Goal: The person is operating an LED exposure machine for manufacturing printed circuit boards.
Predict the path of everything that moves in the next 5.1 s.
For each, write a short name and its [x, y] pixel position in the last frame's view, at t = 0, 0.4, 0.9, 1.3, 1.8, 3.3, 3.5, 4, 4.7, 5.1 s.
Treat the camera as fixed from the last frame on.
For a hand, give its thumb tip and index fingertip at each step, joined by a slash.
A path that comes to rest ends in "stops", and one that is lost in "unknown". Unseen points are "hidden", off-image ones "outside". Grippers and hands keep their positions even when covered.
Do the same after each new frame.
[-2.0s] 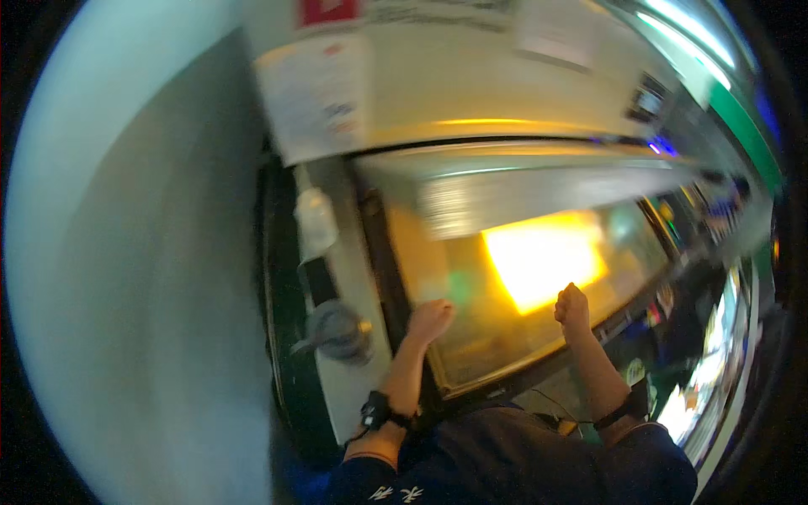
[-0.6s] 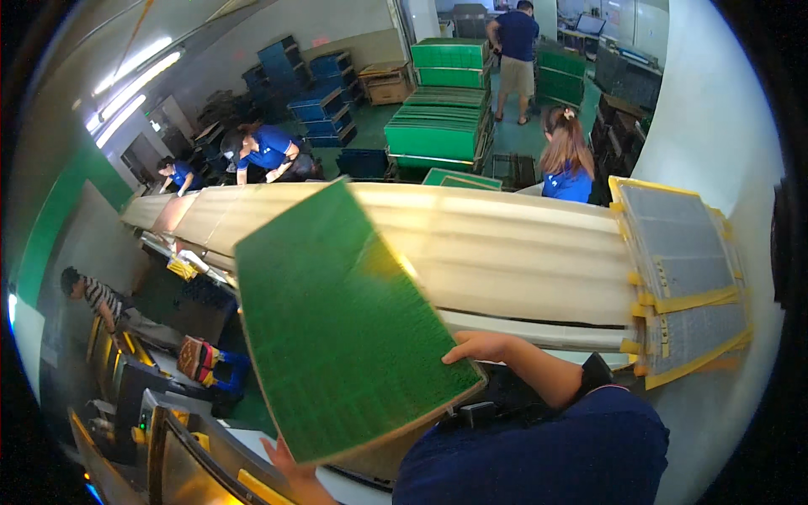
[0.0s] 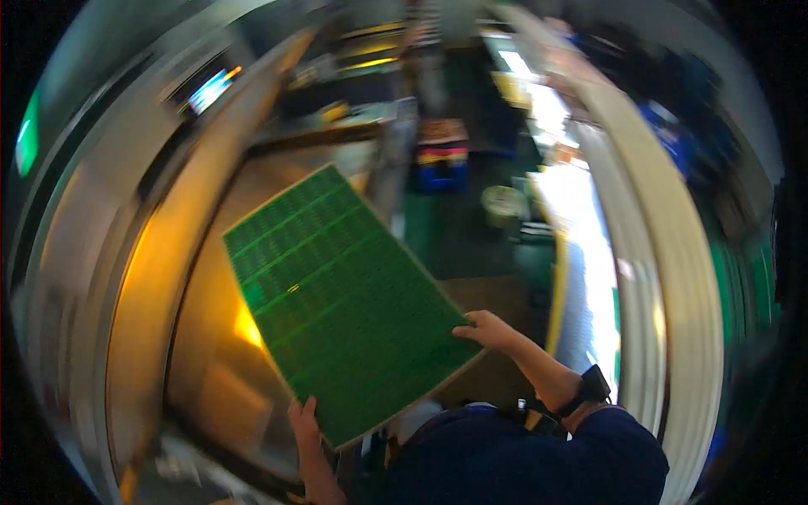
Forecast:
large green circuit board with grid pattern: [338, 303] [248, 354] [237, 347] [227, 354] [236, 358] stops
long yellow squeegee: hidden hidden hidden hidden hidden [359, 301] [424, 235] [397, 168] [313, 380] [205, 356]
upper exposure frame lid with handle: [170, 252] [170, 252] [154, 279] [230, 286] [267, 290] [278, 313] stops
left hand: [312, 399]/[311, 390] [271, 424]/[252, 433] [298, 381]/[280, 381] [315, 376]/[298, 384] [298, 339]/[279, 342] [301, 363]/[277, 366] [298, 368]/[277, 373] [301, 346]/[276, 354] [317, 435]/[295, 417] [204, 401]/[193, 382]
right hand: [453, 337]/[460, 334] [314, 318]/[326, 318] [182, 163]/[170, 140] [316, 243]/[298, 235] [395, 305]/[392, 294] [408, 266]/[403, 261] [479, 236]/[469, 235] [445, 175]/[441, 172] [326, 339]/[303, 345] [219, 319]/[202, 329]

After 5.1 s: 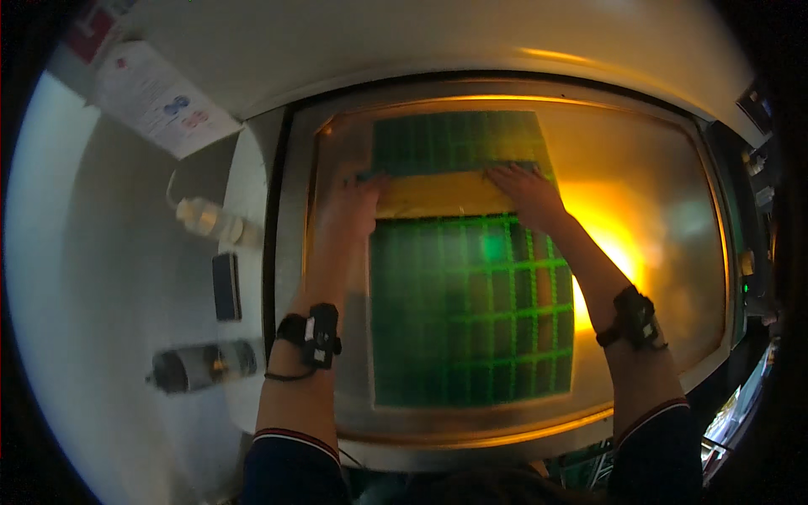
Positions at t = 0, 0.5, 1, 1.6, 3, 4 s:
long yellow squeegee: [442, 192] [422, 141] [469, 382] [511, 343] [521, 371] [618, 305]
left hand: [359, 212]/[380, 178] [349, 150]/[366, 120] [395, 405]/[414, 371] [461, 401]/[482, 367] [468, 406]/[493, 369] [588, 366]/[583, 357]
right hand: [518, 198]/[488, 170] [491, 136]/[460, 114] [546, 387]/[525, 364] [596, 369]/[582, 353] [613, 371]/[593, 354] [737, 288]/[742, 258]

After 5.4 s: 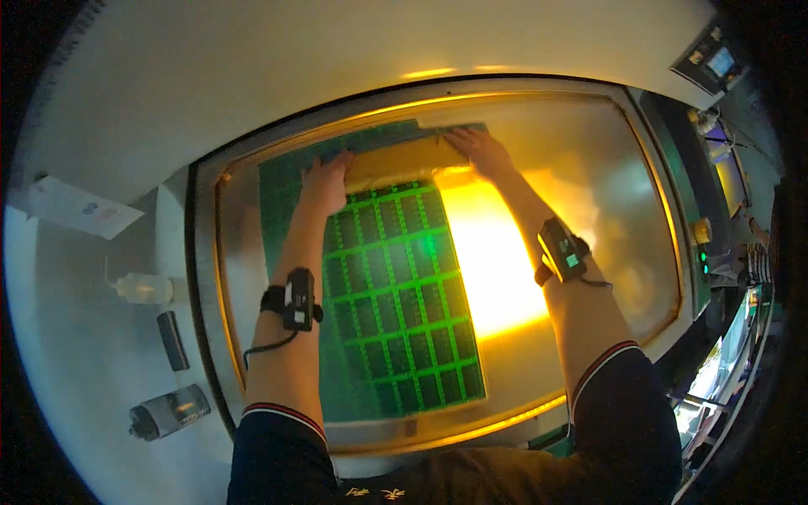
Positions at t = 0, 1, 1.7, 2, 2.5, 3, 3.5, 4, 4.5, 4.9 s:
small dark green circuit board: hidden [336, 205] [336, 205] [336, 205] [336, 205] [336, 205] [369, 299] [367, 309] [363, 280] [366, 311]
long yellow squeegee: [398, 162] [505, 363] [503, 335] [503, 335] hidden hidden hidden hidden hidden hidden
lower exposure frame lid with handle: hidden [440, 191] [451, 259] [461, 296] [384, 393] outside outside outside outside outside
left hand: [332, 191]/[347, 152] [488, 482]/[473, 473] outside outside [437, 500]/[426, 494] [392, 468]/[379, 458] [353, 362]/[314, 359] [336, 353]/[289, 337] [306, 333]/[286, 316] [310, 377]/[309, 360]
right hand: [471, 154]/[447, 134] [568, 362]/[554, 357] [519, 355]/[511, 345] [519, 388]/[524, 365] [612, 441]/[624, 437] unknown

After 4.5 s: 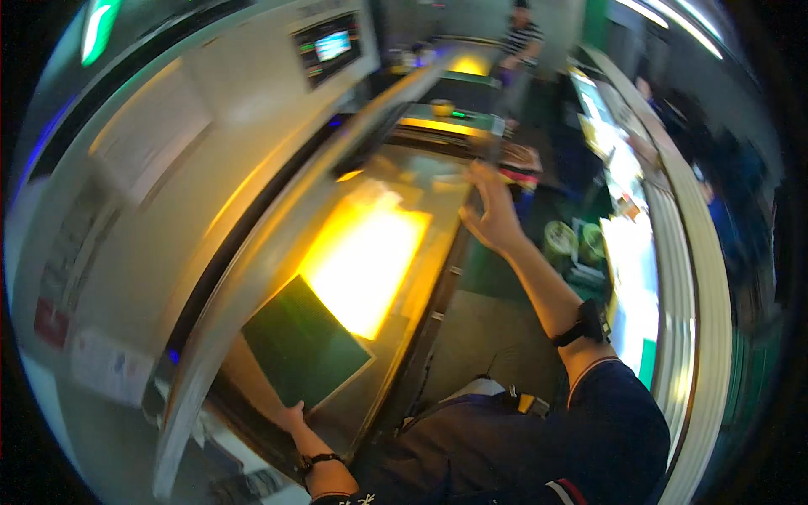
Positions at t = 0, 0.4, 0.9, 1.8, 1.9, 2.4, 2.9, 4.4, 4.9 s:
small dark green circuit board: [304, 343] [304, 340] [308, 339] [388, 297] [487, 308] [643, 398] [655, 427] hidden hidden
small dark green circuit board: hidden hidden hidden hidden hidden hidden hidden [590, 330] [345, 346]
yellow-edged film sheet: [622, 370] [622, 370] [622, 370] [622, 370] [622, 370] [622, 370] [625, 373] [644, 356] hidden
left hand: [302, 406]/[283, 407] [310, 408]/[304, 403] [323, 398]/[318, 398] [369, 364]/[358, 362] [419, 366]/[409, 359] [535, 398]/[535, 377] [491, 421]/[490, 408] [535, 365]/[536, 355] [344, 386]/[324, 388]
right hand: [465, 209]/[471, 173] [553, 360]/[562, 328] [585, 420]/[597, 398] [563, 382]/[565, 365] [583, 377]/[573, 369] [610, 439]/[599, 439] [615, 416]/[606, 414] [629, 404]/[623, 399] [548, 343]/[539, 338]

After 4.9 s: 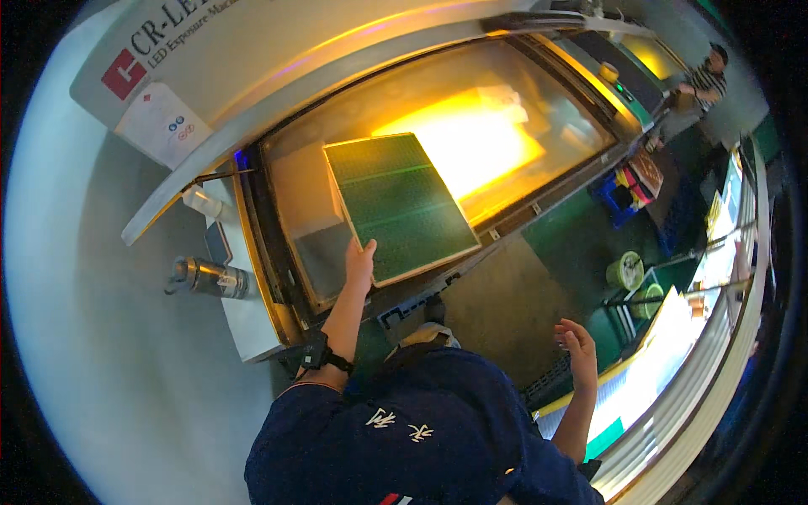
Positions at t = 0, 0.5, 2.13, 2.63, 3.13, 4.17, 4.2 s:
small dark green circuit board: [399, 206] hidden [357, 164] stops
right hand: [568, 332]/[564, 322] [556, 183]/[553, 161] [731, 176]/[763, 152] unknown

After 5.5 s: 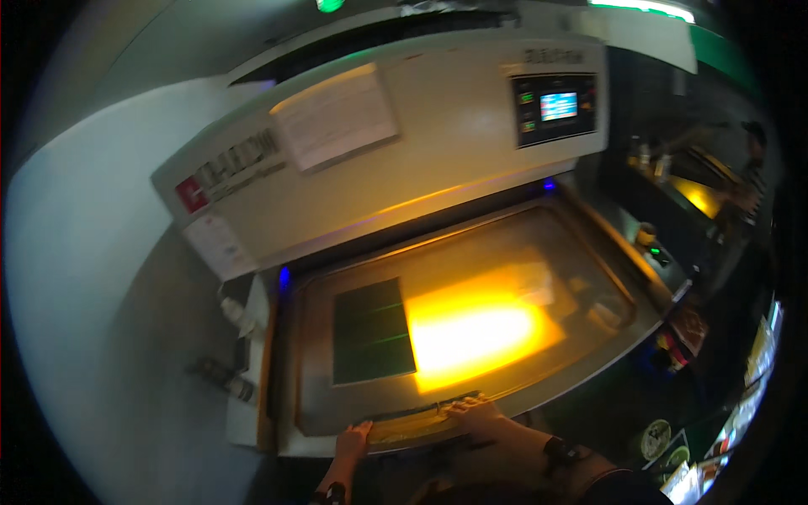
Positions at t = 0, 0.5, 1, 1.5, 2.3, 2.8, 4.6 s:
long yellow squeegee: [412, 425] [376, 359] [353, 280] [396, 409] [380, 268] [406, 410] [427, 283]
left hand: [364, 438]/[370, 424] [336, 368]/[343, 353] [325, 296]/[332, 281] [350, 433]/[360, 415] [349, 288]/[354, 273] [353, 421]/[360, 407] [401, 319]/[396, 312]
right hand: [461, 421]/[450, 409] [420, 359]/[404, 344] [391, 275]/[378, 264] [446, 407]/[430, 393] [418, 265]/[403, 255] [444, 393]/[428, 381] [603, 373]/[609, 349]

